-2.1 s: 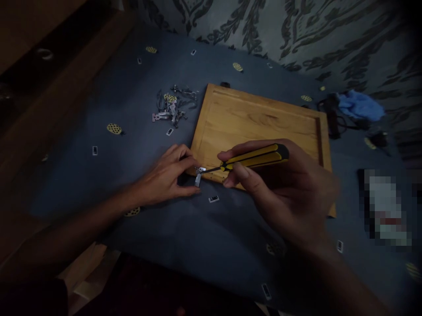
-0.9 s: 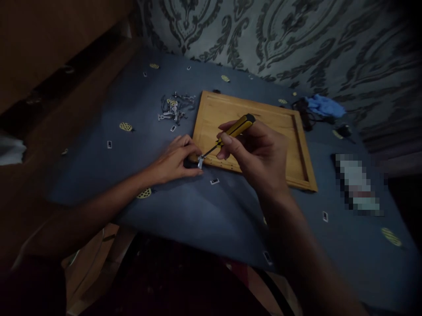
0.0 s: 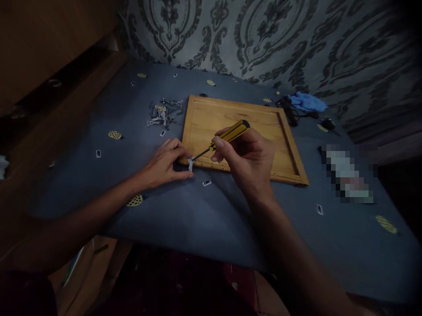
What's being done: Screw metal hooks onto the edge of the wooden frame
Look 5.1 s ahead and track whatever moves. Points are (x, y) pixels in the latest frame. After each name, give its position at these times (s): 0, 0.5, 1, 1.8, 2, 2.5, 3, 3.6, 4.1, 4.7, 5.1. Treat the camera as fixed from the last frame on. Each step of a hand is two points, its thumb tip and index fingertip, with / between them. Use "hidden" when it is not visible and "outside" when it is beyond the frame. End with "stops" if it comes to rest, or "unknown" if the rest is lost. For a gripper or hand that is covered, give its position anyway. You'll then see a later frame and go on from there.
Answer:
yellow and black screwdriver: (223, 139) (216, 141) (210, 140) (207, 130) (218, 123) (211, 127) (210, 130) (215, 133) stops
right hand: (207, 139)/(216, 138) (199, 148)/(208, 144) (191, 149)/(198, 142) (195, 140)/(208, 138) (202, 132)/(216, 133) (200, 138)/(209, 138) (197, 141)/(206, 139) (201, 135)/(205, 137) (201, 139)/(213, 143) (203, 129)/(214, 135) (200, 133)/(214, 138)

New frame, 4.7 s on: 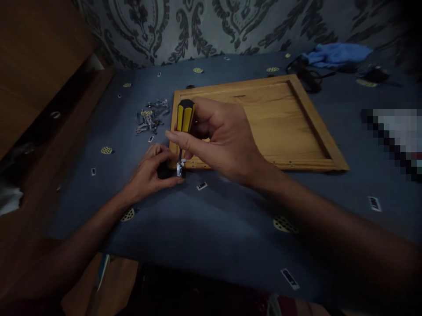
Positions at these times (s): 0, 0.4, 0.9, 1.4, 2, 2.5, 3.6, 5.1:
yellow and black screwdriver: (183, 129) (182, 132) (177, 136) (179, 135) (178, 132) stops
right hand: (159, 133)/(180, 136) (159, 138)/(181, 140) (164, 145)/(181, 150) (166, 143)/(179, 144) (161, 140)/(179, 142) (162, 138)/(176, 139) (162, 139)/(176, 143) (162, 139)/(179, 142)

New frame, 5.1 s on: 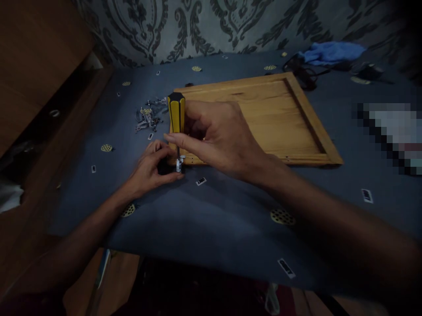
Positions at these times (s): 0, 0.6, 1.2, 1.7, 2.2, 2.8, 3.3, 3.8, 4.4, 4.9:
yellow and black screwdriver: (177, 126) (175, 131) (177, 131) (180, 129) (178, 130) (175, 131) (183, 119) (180, 124) (175, 128) (184, 114)

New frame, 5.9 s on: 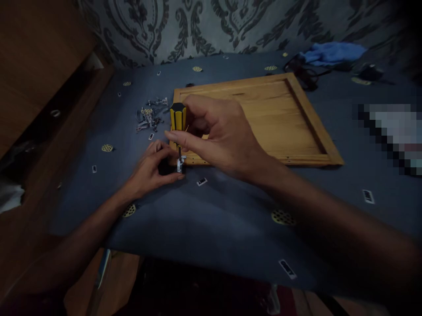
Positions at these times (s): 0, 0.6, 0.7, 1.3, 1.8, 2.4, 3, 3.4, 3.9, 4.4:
yellow and black screwdriver: (179, 129) (183, 115) (186, 113) (179, 127) (175, 132) (182, 127) (181, 129) (179, 132) (184, 131) (178, 133)
left hand: (185, 173)/(179, 157) (186, 173)/(179, 158) (185, 173)/(180, 158) (185, 173)/(180, 158) (186, 173)/(179, 159) (186, 173)/(181, 157) (186, 174)/(179, 157) (184, 116)/(183, 108) (194, 121)/(200, 116) (193, 116)/(189, 111)
right hand: (162, 133)/(186, 134) (153, 121)/(197, 126) (154, 118)/(200, 123) (163, 129)/(185, 131) (161, 137)/(185, 137) (169, 130)/(190, 131) (168, 134)/(187, 138) (169, 138)/(187, 143) (181, 141)/(190, 146) (190, 179)/(180, 167)

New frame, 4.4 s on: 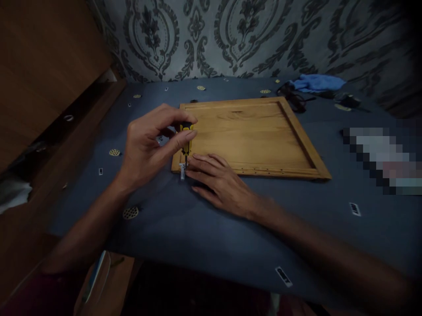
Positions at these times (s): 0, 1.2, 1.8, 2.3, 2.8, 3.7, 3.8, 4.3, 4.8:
yellow and black screwdriver: (187, 142) (175, 132) (175, 135) (174, 134) (176, 136) (176, 134) (177, 134) (171, 128) (175, 133)
left hand: (201, 129)/(197, 125) (187, 135)/(180, 104) (182, 130)/(182, 109) (186, 136)/(178, 105) (194, 140)/(185, 111) (193, 141)/(186, 109) (193, 143)/(186, 107) (183, 128)/(178, 98) (188, 134)/(183, 106)

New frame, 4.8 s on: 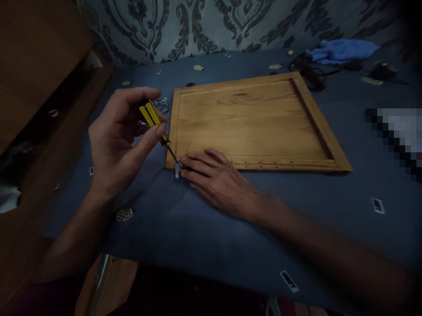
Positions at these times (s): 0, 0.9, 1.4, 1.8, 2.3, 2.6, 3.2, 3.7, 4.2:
yellow and black screwdriver: (158, 128) (163, 130) (161, 133) (153, 130) (158, 132) (159, 132) (161, 136) (162, 132) (153, 128)
left hand: (175, 129)/(164, 91) (173, 131)/(168, 91) (170, 134)/(167, 96) (162, 129)/(155, 89) (166, 132)/(162, 94) (168, 133)/(166, 98) (172, 135)/(172, 101) (167, 131)/(162, 99) (158, 120)/(144, 82)

